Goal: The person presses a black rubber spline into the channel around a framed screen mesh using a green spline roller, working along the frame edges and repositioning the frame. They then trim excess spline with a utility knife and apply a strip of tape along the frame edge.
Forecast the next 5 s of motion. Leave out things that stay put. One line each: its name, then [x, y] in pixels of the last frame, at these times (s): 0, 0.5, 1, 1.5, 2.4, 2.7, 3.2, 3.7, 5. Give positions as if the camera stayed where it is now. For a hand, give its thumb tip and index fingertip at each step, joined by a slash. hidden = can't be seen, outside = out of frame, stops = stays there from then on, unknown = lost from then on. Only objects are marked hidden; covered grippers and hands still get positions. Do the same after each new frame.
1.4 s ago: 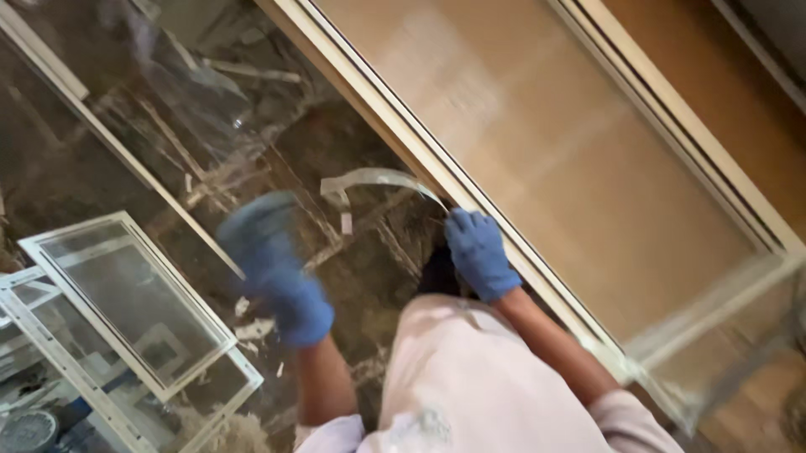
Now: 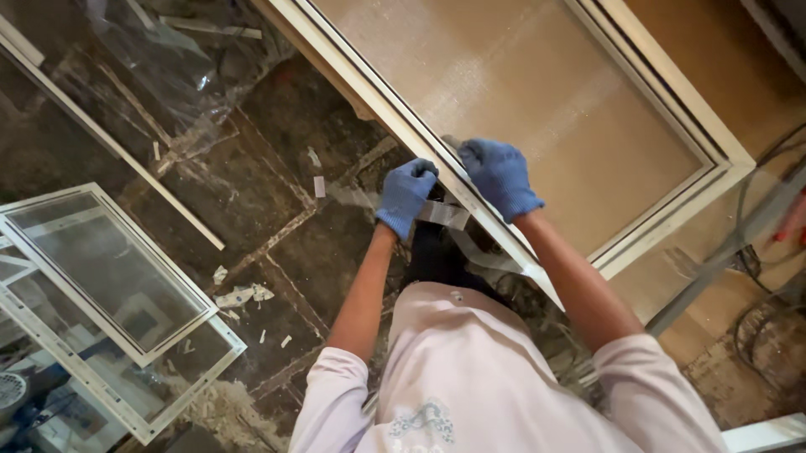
translucent mesh strip: [443, 216] [441, 225] [442, 225] [452, 229] [438, 206] [438, 198] [433, 197] [408, 216] [469, 238]
small utility knife blade: [451, 143] [443, 142] [478, 183] [507, 207] [483, 175] [466, 167] [475, 183] [517, 216] hidden
left hand: [432, 171]/[434, 170] [436, 181]/[443, 178] [423, 174]/[428, 172] [426, 190]/[429, 185] [397, 196]/[406, 195] [391, 159]/[395, 166] [367, 137]/[376, 152] [337, 222]/[343, 221] [460, 204]/[460, 198]
right hand: [464, 151]/[464, 149] [451, 146]/[457, 151] [488, 191]/[490, 194] [512, 219]/[514, 215] [490, 188]/[491, 186] [475, 173]/[477, 175] [481, 194]/[485, 198] [520, 228]/[523, 223] [482, 208]/[487, 216]

